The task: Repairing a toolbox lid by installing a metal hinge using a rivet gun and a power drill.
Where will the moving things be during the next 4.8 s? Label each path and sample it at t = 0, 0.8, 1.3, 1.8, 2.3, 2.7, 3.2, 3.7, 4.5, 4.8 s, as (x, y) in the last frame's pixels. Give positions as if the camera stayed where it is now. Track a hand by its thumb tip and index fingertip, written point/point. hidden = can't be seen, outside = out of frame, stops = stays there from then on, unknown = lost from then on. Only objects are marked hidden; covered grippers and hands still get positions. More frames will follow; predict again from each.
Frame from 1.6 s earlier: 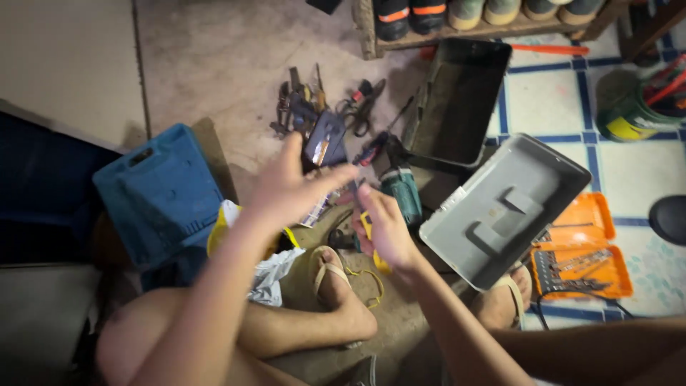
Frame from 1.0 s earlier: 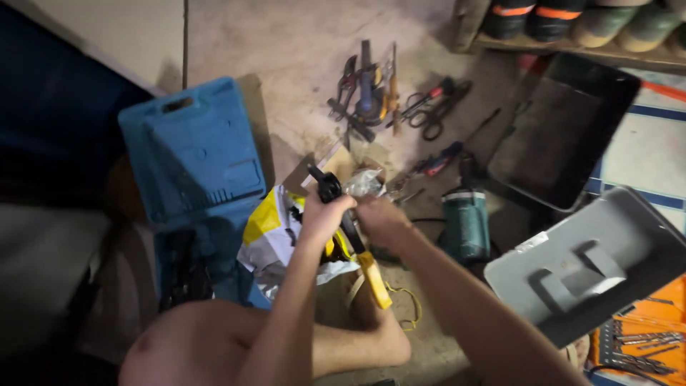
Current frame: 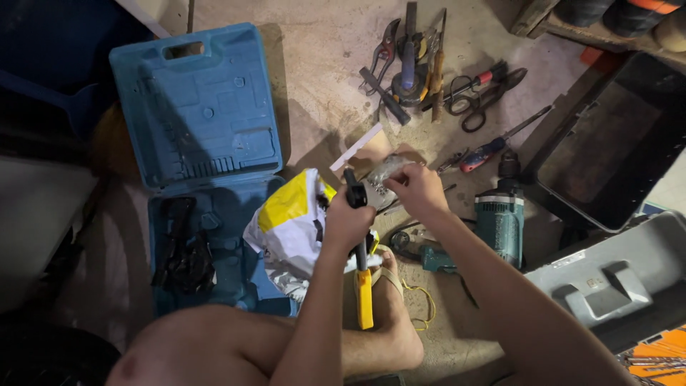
black rivet gun with yellow handles: (359, 231) (521, 308) outside outside hidden outside outside outside outside outside
gray plastic toolbox lid: (611, 287) (611, 287) (611, 287) (611, 287) (611, 287) (611, 287) (611, 287) (611, 287) (608, 300) (653, 297)
small silver blind rivet: hidden (589, 178) outside outside hidden hidden outside outside outside outside
left hand: (370, 209)/(359, 196) (524, 340)/(571, 295) outside outside unknown
right hand: (387, 183)/(394, 181) (646, 163)/(643, 141) outside unknown

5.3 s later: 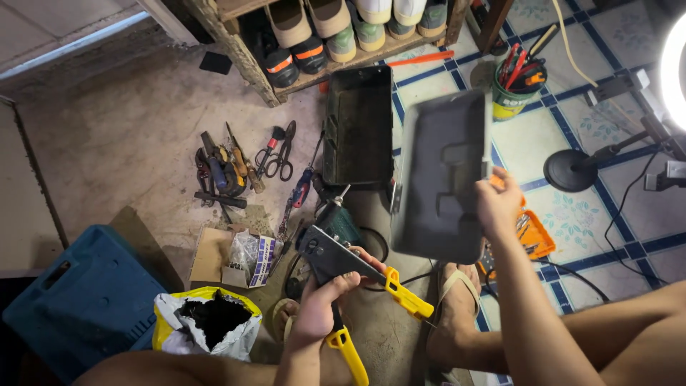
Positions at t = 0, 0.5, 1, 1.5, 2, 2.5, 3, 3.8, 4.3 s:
black rivet gun with yellow handles: (338, 263) (328, 256) (362, 270) (369, 264) (381, 189) (411, 172) (405, 165) (402, 166) (406, 156)
gray plastic toolbox lid: (442, 177) (405, 172) (382, 220) (352, 226) (468, 97) (441, 111) (432, 98) (437, 101) (440, 103)
small silver blind rivet: (345, 192) (362, 205) (377, 217) (399, 186) (418, 158) (436, 132) (432, 134) hidden hidden
left hand: (353, 274)/(364, 253) (346, 272)/(353, 247) (371, 286)/(386, 277) (380, 280)/(389, 268) (396, 204)/(404, 190) (420, 184)/(426, 184) (413, 177)/(416, 184) (410, 176)/(394, 185) (401, 163)/(388, 169)
right hand: (479, 184)/(492, 168) (432, 189)/(431, 195) (393, 237)/(393, 231) (388, 244)/(392, 259) (477, 105)/(477, 89) (450, 156)/(445, 141) (448, 150)/(443, 147) stops

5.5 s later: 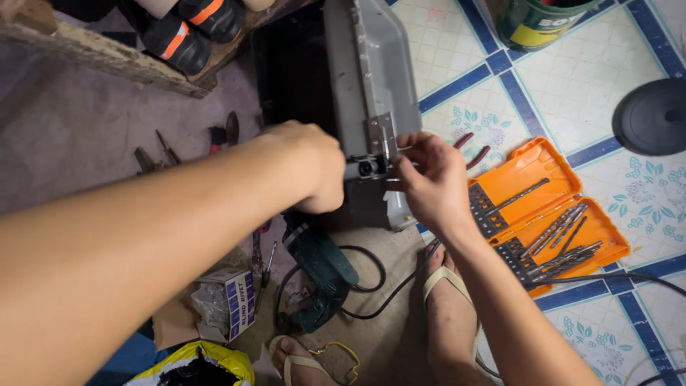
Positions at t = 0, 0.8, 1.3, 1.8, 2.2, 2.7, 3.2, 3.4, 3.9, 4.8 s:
black rivet gun with yellow handles: (356, 169) (353, 203) (347, 206) (345, 206) (320, 188) (347, 157) (301, 166) (289, 189) (319, 216) (330, 235)
gray plastic toolbox lid: (370, 107) (378, 102) (377, 108) (377, 110) (373, 107) (380, 105) (379, 102) (382, 96) (353, 111) (382, 109)
left hand: (313, 188)/(311, 179) (366, 224)/(354, 231) (369, 226)/(367, 233) (358, 230)/(346, 240) (351, 187)/(338, 197) (330, 178)/(329, 169) (318, 189)/(291, 184) (306, 207)/(293, 206) (339, 228)/(347, 226) (344, 241)/(341, 256)
right hand: (402, 155)/(401, 142) (419, 146)/(416, 136) (428, 145)/(425, 138) (422, 144)/(427, 143) (424, 143)/(428, 143) (433, 144)/(433, 143) (432, 143)/(431, 143) (436, 146)/(435, 145) (401, 154)/(390, 151) (412, 166)/(413, 141)

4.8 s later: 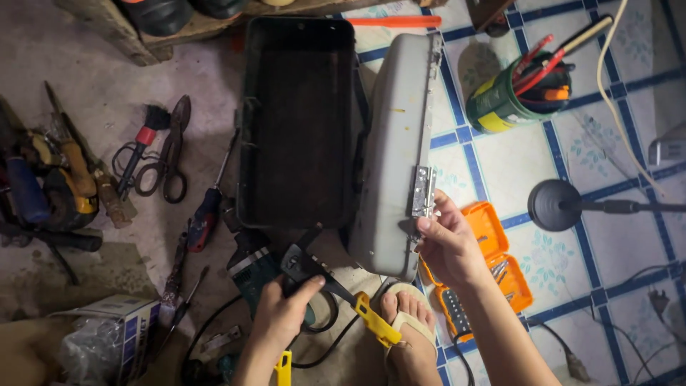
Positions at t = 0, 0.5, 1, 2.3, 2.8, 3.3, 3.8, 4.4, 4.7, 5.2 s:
black rivet gun with yellow handles: (309, 274) (293, 277) (289, 259) stops
left hand: (317, 281)/(311, 297) (309, 275)/(297, 283) (389, 271)/(347, 220) (402, 203)/(403, 192) (422, 228)/(423, 199) (421, 230)/(422, 200) (423, 229)/(424, 200) (417, 230)/(414, 199) (380, 251)/(381, 218) (346, 283)/(331, 246)
right hand: (421, 220)/(420, 194) (432, 224)/(432, 197) (428, 223)/(428, 197) (443, 211)/(443, 206) (448, 215)/(450, 210) (446, 217)/(449, 212) (447, 216)/(448, 211) (433, 236)/(431, 228) (427, 247)/(418, 239) (417, 251)/(421, 223)

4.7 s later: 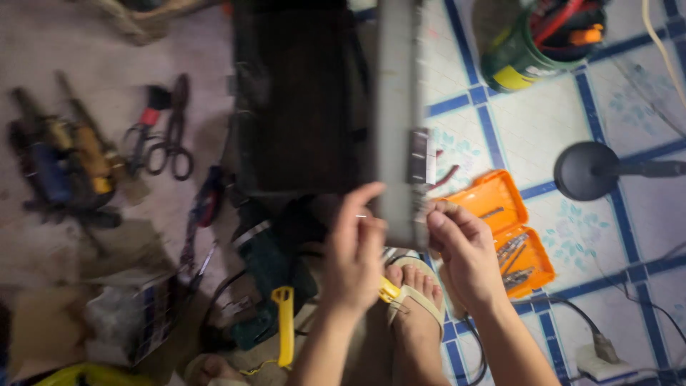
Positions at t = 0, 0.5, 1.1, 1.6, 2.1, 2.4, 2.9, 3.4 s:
black rivet gun with yellow handles: (300, 236) (300, 236) (300, 236) (291, 241) (303, 195) (294, 134) (396, 125) (433, 158)
gray plastic toolbox lid: (400, 118) (401, 125) (410, 119) (419, 118) (533, 79) (487, 114) (562, 106) (597, 111)
left hand: (381, 221)/(382, 188) (352, 256)/(336, 220) (251, 338)/(254, 321) (302, 311)/(286, 299) (287, 297)/(268, 277) (281, 206)/(274, 192) (373, 192)/(361, 169) (419, 219)/(412, 208)
right hand: (434, 217)/(425, 209) (424, 222)/(429, 193) (444, 208)/(454, 181) (475, 189)/(479, 161) (587, 203)/(605, 171) (528, 202)/(538, 170) (613, 228)/(634, 196) (679, 247)/(682, 199)

